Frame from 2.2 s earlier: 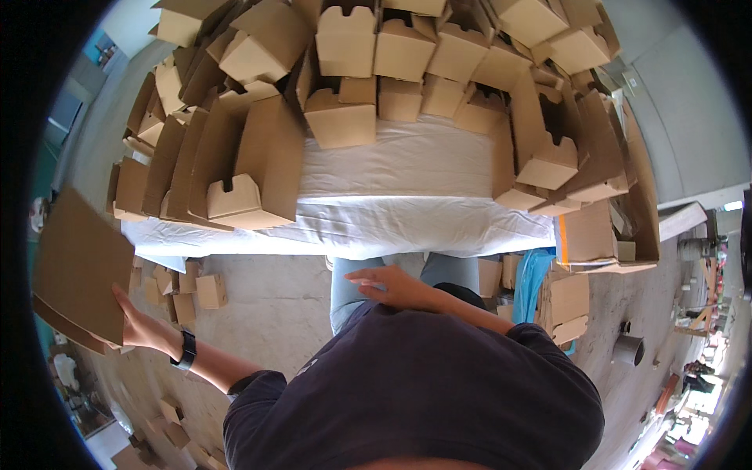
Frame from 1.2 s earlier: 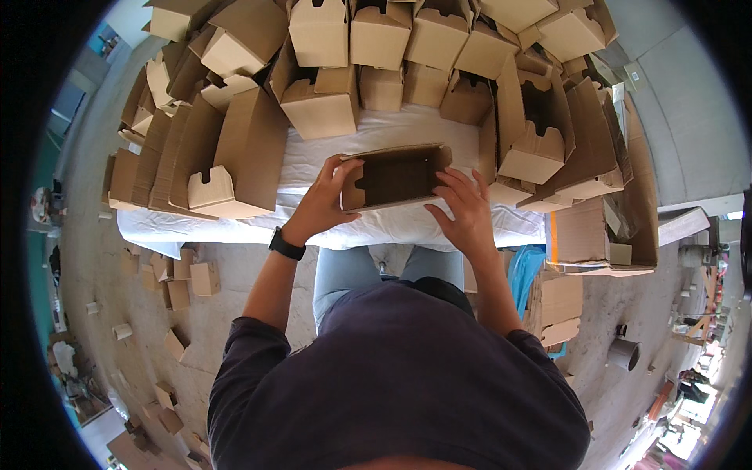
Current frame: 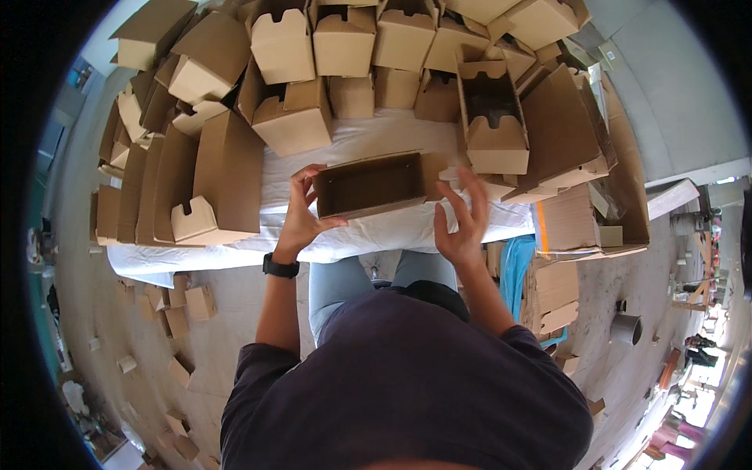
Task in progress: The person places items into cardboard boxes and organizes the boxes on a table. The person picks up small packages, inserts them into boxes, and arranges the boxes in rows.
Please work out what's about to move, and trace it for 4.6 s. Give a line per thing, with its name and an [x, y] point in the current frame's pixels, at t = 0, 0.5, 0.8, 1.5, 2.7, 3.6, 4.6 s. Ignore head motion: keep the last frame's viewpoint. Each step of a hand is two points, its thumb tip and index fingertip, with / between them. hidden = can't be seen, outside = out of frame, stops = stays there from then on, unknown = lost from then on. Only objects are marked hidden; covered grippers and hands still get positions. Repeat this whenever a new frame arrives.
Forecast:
open cardboard box: [372, 186] [373, 181] [372, 181] [375, 181] [338, 182] [346, 184] [340, 188]
open cardboard box with notched flaps: [491, 115] [521, 106] [512, 104] [513, 108] [436, 129] [449, 139] [449, 139]
left hand: [349, 226]/[317, 171] [347, 219]/[317, 165] [348, 217]/[319, 164] [348, 218]/[320, 165] [313, 225]/[282, 176] [315, 223]/[296, 170] [305, 205]/[288, 177]
right hand: [434, 205]/[439, 186] [522, 128]/[536, 101] [503, 140]/[512, 108] [496, 144]/[514, 108] [428, 181]/[439, 174] [554, 210]/[557, 199] [575, 171]/[578, 171]

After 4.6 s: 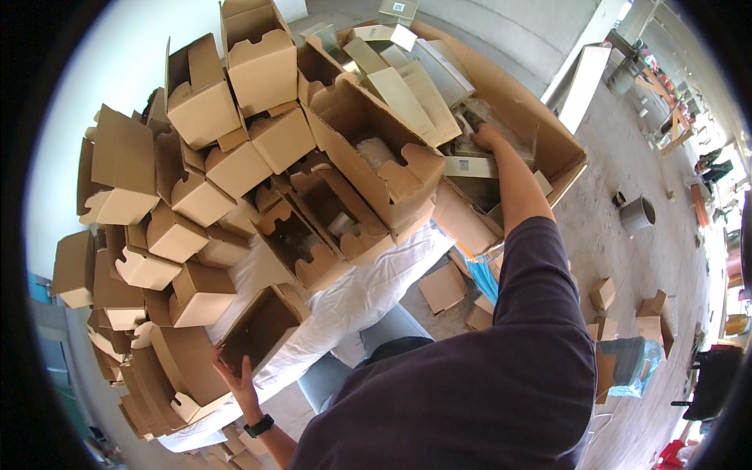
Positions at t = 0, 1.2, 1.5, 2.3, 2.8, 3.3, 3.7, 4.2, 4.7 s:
small white wrapped package: [476, 127] [546, 89] [481, 206] [248, 361] stops
left hand: [245, 357]/[220, 346] [254, 346]/[228, 334] [257, 346]/[226, 336] [261, 349]/[227, 335] stops
right hand: [473, 137]/[477, 132] [562, 90]/[555, 93] [516, 198]/[490, 167] [262, 312]/[250, 299] [313, 329]/[307, 310] [311, 331]/[308, 324] [317, 300]/[310, 282] [305, 311]/[281, 270] [308, 311]/[286, 287]

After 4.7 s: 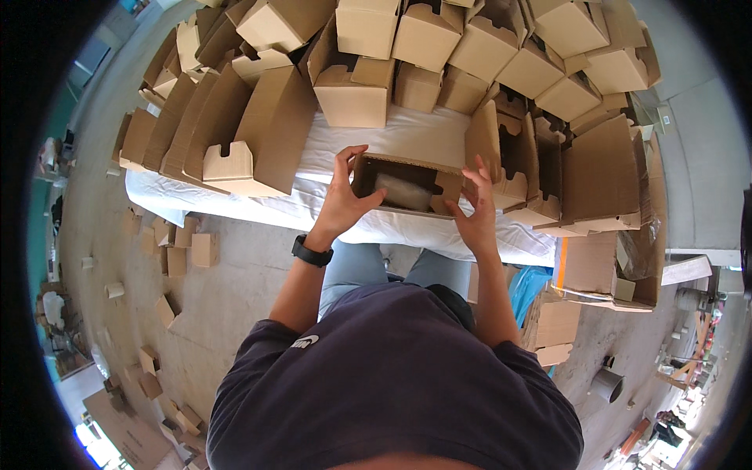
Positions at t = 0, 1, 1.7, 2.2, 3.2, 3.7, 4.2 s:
open cardboard box: [408, 187] [408, 184] [407, 185] [399, 167] [420, 167] [376, 178] [122, 241]
small white wrapped package: [403, 193] [403, 193] [398, 177] [395, 169] [360, 183] [336, 194] [133, 246]
left hand: [383, 191]/[363, 149] [365, 213]/[362, 168] [373, 193]/[344, 168] [381, 204]/[362, 180] [395, 195]/[392, 185] [354, 238]/[339, 203] [144, 277]/[145, 262]
right hand: [447, 203]/[462, 170] [455, 224]/[453, 183] [443, 196]/[466, 167] [416, 218]/[433, 200] [407, 219]/[425, 200] [395, 262]/[407, 213] [414, 172]/[420, 152]

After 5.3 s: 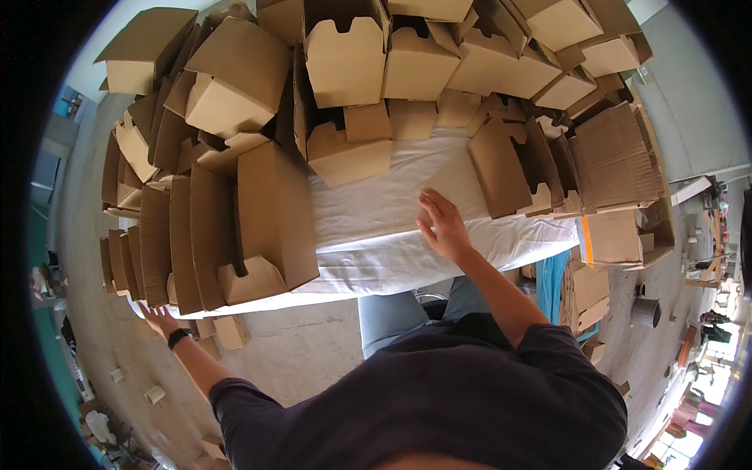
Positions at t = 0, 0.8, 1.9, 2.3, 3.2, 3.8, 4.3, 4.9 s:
wide cardboard box with folded flaps: [348, 143] [338, 133] stops
foldable cardboard box blank: [591, 296] [591, 296] [591, 296] [591, 296] [592, 300] [628, 359] [448, 234] [401, 230]
left hand: [145, 302]/[138, 303] [347, 171]/[305, 164] [380, 185]/[359, 161] [393, 206]/[390, 183] [390, 208]/[380, 185] [411, 217]/[402, 194] [409, 270]/[393, 246] [361, 262]/[352, 245]
right hand: [419, 220]/[422, 198] [369, 162]/[380, 133] [451, 209]/[465, 187] [516, 328]/[517, 322] [575, 322]/[571, 326] [579, 356]/[583, 350] [515, 251]/[522, 249] [475, 234]/[470, 235]

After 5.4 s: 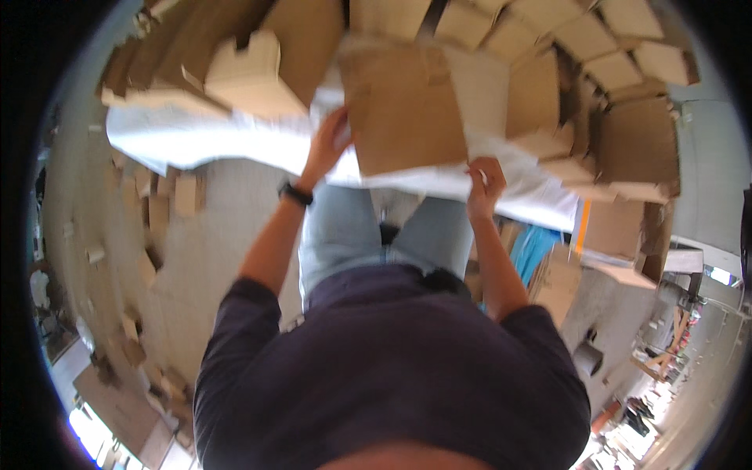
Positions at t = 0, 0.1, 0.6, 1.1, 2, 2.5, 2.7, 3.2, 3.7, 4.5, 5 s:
foldable cardboard box blank: [402, 108] [403, 109] [409, 94] [403, 112] [400, 110] [452, 36] [455, 66] [458, 72] [452, 45] [444, 73] [440, 73]
left hand: [354, 132]/[346, 105] [354, 125]/[346, 99] [335, 144]/[323, 130] [339, 140]/[328, 117] [356, 121]/[346, 105] [402, 128]/[421, 86] [440, 159]/[441, 105] [436, 147]/[420, 95] [419, 91]/[410, 63] [416, 89]/[456, 68] [385, 92]/[397, 80]
right hand: [466, 173]/[462, 174] [422, 199]/[418, 202] [367, 237]/[369, 235] [367, 197]/[370, 192] [451, 137]/[463, 120] [478, 130]/[484, 95] [467, 133]/[460, 100] [467, 110]/[467, 92] [448, 83]/[460, 59] [464, 95]/[461, 86] [465, 125]/[468, 96]

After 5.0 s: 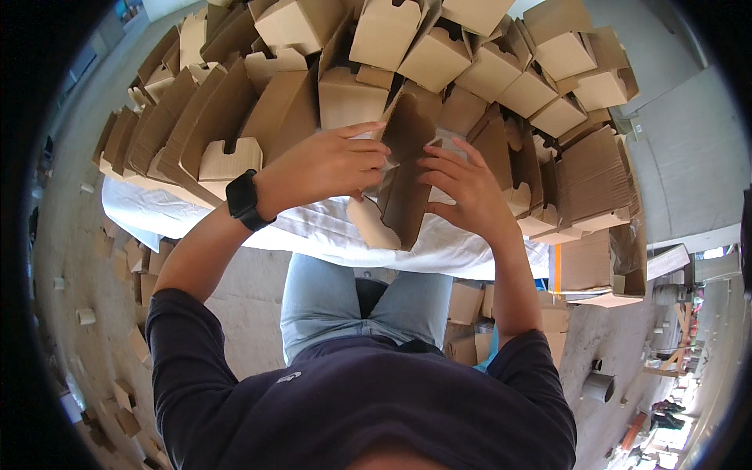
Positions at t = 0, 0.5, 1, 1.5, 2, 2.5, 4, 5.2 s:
foldable cardboard box blank: [399, 168] [402, 172] [403, 174] [410, 165] [413, 160] [419, 171] [399, 169] [398, 172]
left hand: [357, 189]/[365, 179] [334, 186]/[334, 166] [346, 183]/[340, 161] [351, 195]/[359, 156] [394, 220]/[377, 207] [407, 223]/[377, 215] [389, 222]/[360, 221] [382, 223]/[364, 221]
right hand: [428, 207]/[426, 182] [454, 179]/[466, 164] [452, 194]/[469, 179] [425, 206]/[441, 192] [438, 166]/[442, 156] [457, 161]/[463, 134] [433, 156]/[411, 127] [456, 163]/[453, 136]

